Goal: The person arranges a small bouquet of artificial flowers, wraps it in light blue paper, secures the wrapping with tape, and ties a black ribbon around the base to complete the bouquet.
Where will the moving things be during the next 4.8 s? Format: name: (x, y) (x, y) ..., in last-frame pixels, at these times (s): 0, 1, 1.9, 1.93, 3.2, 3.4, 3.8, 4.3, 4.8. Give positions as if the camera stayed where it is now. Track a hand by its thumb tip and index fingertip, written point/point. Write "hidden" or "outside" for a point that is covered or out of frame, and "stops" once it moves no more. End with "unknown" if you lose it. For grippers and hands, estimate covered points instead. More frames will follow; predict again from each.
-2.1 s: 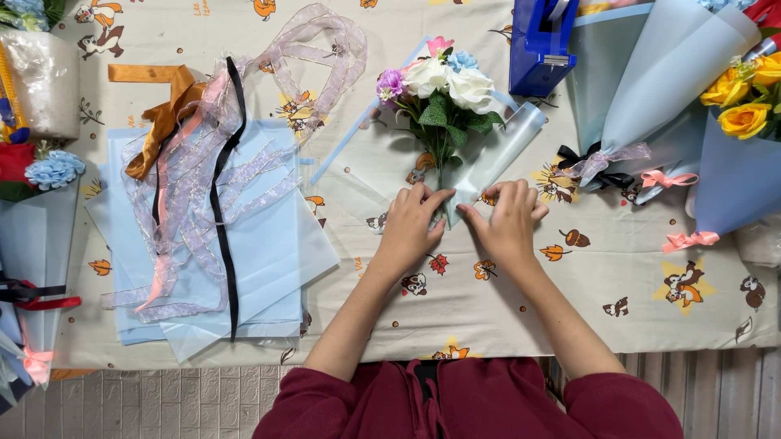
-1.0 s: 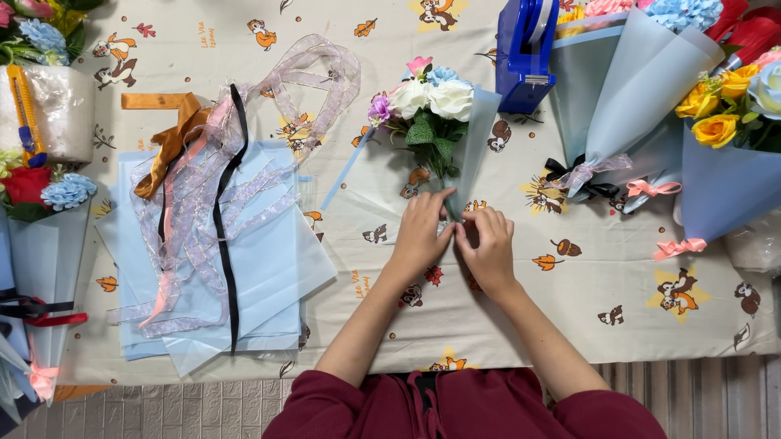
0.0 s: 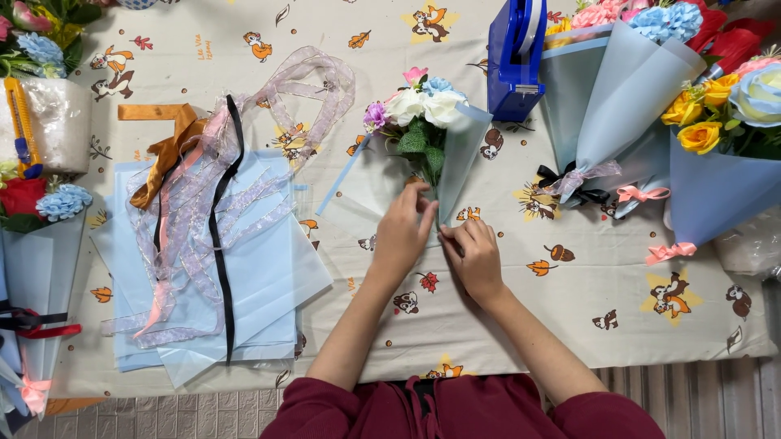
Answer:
small artificial flower bouquet: (420, 124) (420, 124) (420, 124) (420, 124) (407, 131) (405, 130) (390, 128) stops
translucent light blue wrapping sheet: (430, 166) (434, 170) (420, 173) (420, 173) (419, 158) (419, 157) (415, 151) stops
left hand: (437, 205)/(427, 187) (433, 144)/(427, 124) (410, 239)/(408, 238) (415, 235)/(412, 236) (443, 231)/(439, 221) (441, 224)/(438, 217) (450, 218)/(447, 217) (451, 215)/(450, 213) (449, 213)/(443, 210)
right hand: (441, 234)/(446, 235) (443, 234)/(445, 237) (429, 244)/(442, 231) (429, 244)/(444, 231) (444, 225)/(447, 234) (445, 218)/(461, 209) (451, 223)/(449, 216) (455, 218)/(456, 203) (453, 221)/(459, 199)

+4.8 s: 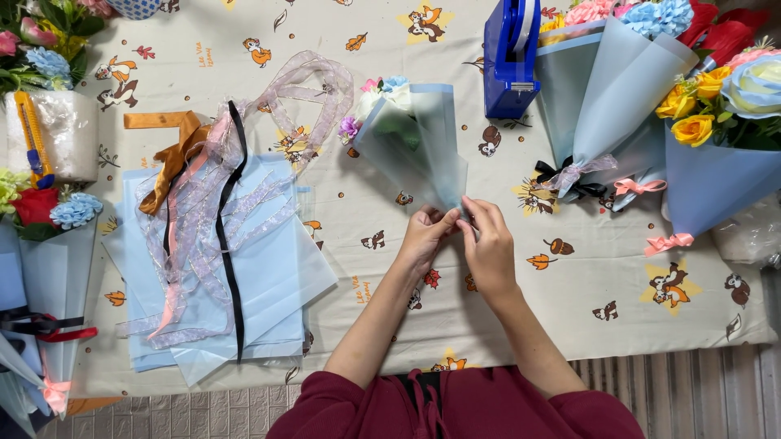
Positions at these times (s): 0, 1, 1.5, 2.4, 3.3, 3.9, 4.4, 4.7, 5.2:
small artificial flower bouquet: (390, 128) (375, 167) (378, 166) (377, 164) (375, 164) stops
translucent light blue wrapping sheet: (420, 149) (411, 177) (410, 181) (411, 183) (411, 179) (411, 174) stops
left hand: (456, 211)/(449, 208) (392, 220)/(386, 214) (382, 190)/(376, 184) (378, 171)/(369, 180) (403, 220)/(406, 229) (468, 271)/(466, 268) (467, 197)/(466, 200) (472, 192)/(469, 197) (471, 190)/(470, 197)
right hand: (461, 220)/(467, 197) (471, 214)/(462, 204) (469, 215)/(460, 208) (476, 211)/(470, 205) (477, 211)/(470, 204) (479, 206)/(475, 201) (480, 203)/(476, 203) (484, 205)/(488, 192) (486, 201)/(498, 194)

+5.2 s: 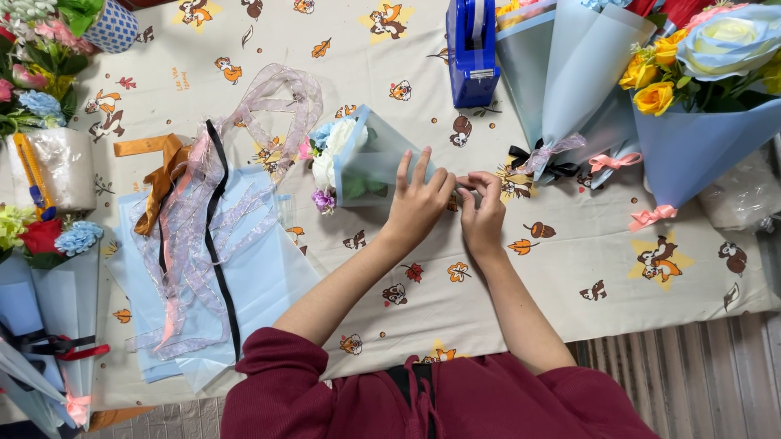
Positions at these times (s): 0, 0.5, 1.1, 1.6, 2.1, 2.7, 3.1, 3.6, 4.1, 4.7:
piece of clear tape: hidden hidden hidden hidden (489, 81) (491, 108) (473, 180) (462, 188) (454, 177) (453, 180)
left hand: (445, 175)/(444, 183) (444, 177)/(444, 183) (440, 180)/(442, 186) (427, 173)/(439, 188) (440, 178)/(444, 184) (444, 178)/(444, 182) (444, 179)/(444, 181) (443, 179)/(445, 180) (442, 177)/(446, 179) (444, 176)/(450, 165)
right hand: (462, 185)/(473, 176) (465, 185)/(470, 183) (511, 127)/(505, 122) (486, 41)/(482, 57) (489, 74)/(489, 84) (496, 99)/(490, 107) (471, 176)/(490, 132) (463, 188)/(467, 187) (454, 178)/(460, 173) (458, 184)/(453, 178)

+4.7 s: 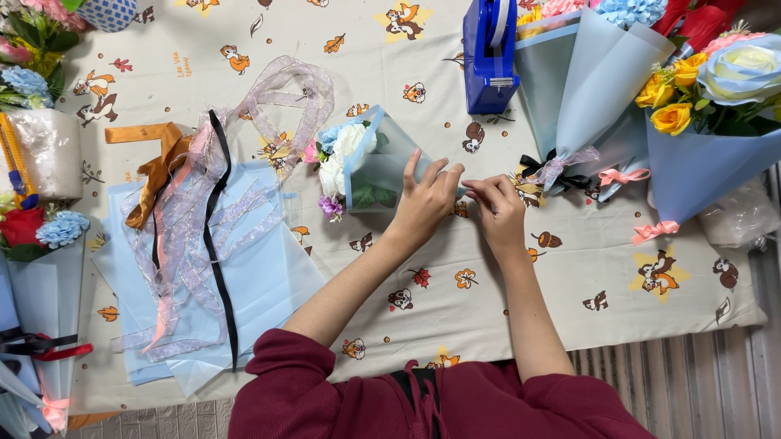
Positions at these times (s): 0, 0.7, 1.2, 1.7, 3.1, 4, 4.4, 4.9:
translucent light blue wrapping sheet: (386, 165) (387, 163) (387, 163) (394, 164) (403, 171) (410, 164) (416, 187) (400, 182)
left hand: (454, 181)/(461, 170) (446, 180)/(461, 174) (454, 183)/(461, 177) (450, 182)/(459, 185) (390, 219)/(375, 192) (435, 186)/(460, 149) (443, 158)/(448, 136) (375, 148)/(383, 127)
right hand: (467, 190)/(464, 183) (463, 195)/(465, 187) (468, 190)/(468, 187) (480, 186)/(477, 187) (462, 196)/(467, 189) (463, 202)/(470, 178) (438, 195)/(446, 171) (445, 185)/(449, 181)

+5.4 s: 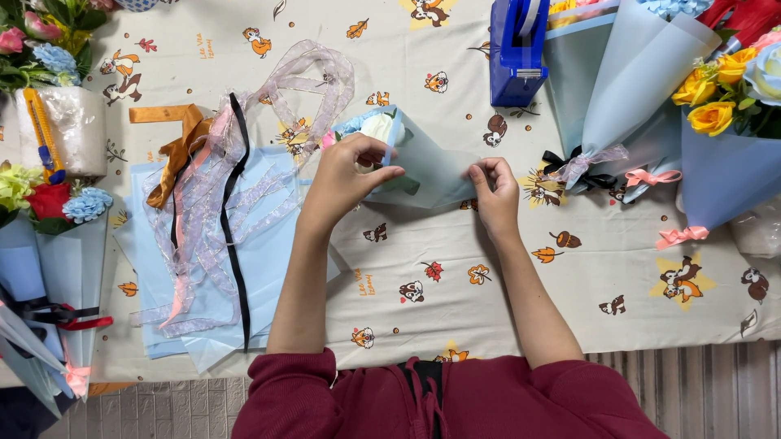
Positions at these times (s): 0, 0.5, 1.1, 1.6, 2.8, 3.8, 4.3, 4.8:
small artificial flower bouquet: (378, 152) (381, 164) (387, 164) (385, 166) (369, 173) (370, 170) (366, 169) (363, 170)
translucent light blue wrapping sheet: (423, 168) (427, 168) (426, 167) (423, 170) (402, 167) (400, 164) (396, 163) (392, 163)
left hand: (400, 171)/(393, 156) (394, 159)/(386, 141) (394, 156)/(378, 131) (389, 151)/(372, 132) (461, 208)/(474, 182) (464, 164)/(467, 183) (462, 157)/(476, 159) (464, 160)/(479, 154)
right hand: (471, 163)/(474, 167) (476, 161)/(493, 149) (466, 192)/(473, 163) (473, 195)/(472, 168) (471, 202)/(501, 169) (553, 51)/(554, 36) (537, 45)/(570, 35) (530, 88)/(556, 74)

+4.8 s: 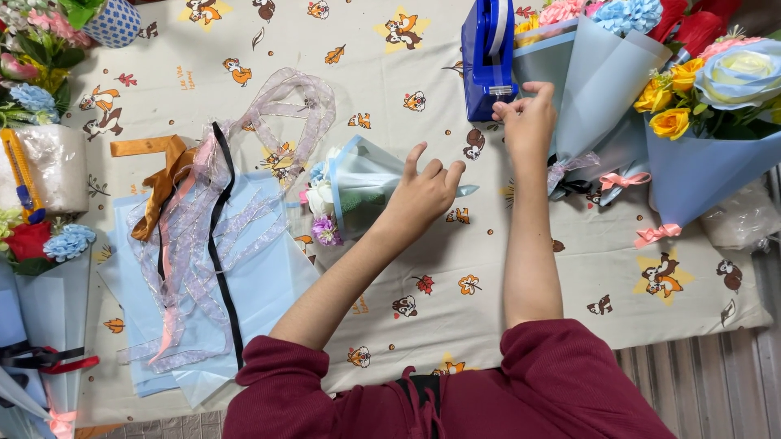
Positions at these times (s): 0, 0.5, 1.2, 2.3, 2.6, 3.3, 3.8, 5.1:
small artificial flower bouquet: (344, 193) (345, 195) (343, 198) (345, 199) (351, 202) (349, 202) (351, 201) (367, 216)
translucent light blue wrapping sheet: (372, 184) (374, 185) (371, 187) (372, 189) (380, 190) (376, 190) (376, 190) (409, 207)
piece of clear tape: (499, 104) (497, 131) (484, 198) (462, 192) (471, 192) (472, 197) (475, 196) hidden
left hand: (442, 176)/(455, 171) (440, 179)/(457, 172) (437, 179)/(456, 171) (437, 182)/(457, 172) (455, 187)/(470, 177) (447, 190)/(464, 178) (447, 189)/(468, 178) (315, 221)/(314, 211)
right hand: (500, 105)/(523, 90) (499, 125)/(519, 101) (482, 197)/(485, 197) (462, 197)/(462, 184) (467, 190)/(474, 189) (459, 201)/(461, 189) (473, 190)/(469, 191) (469, 215)/(461, 193)

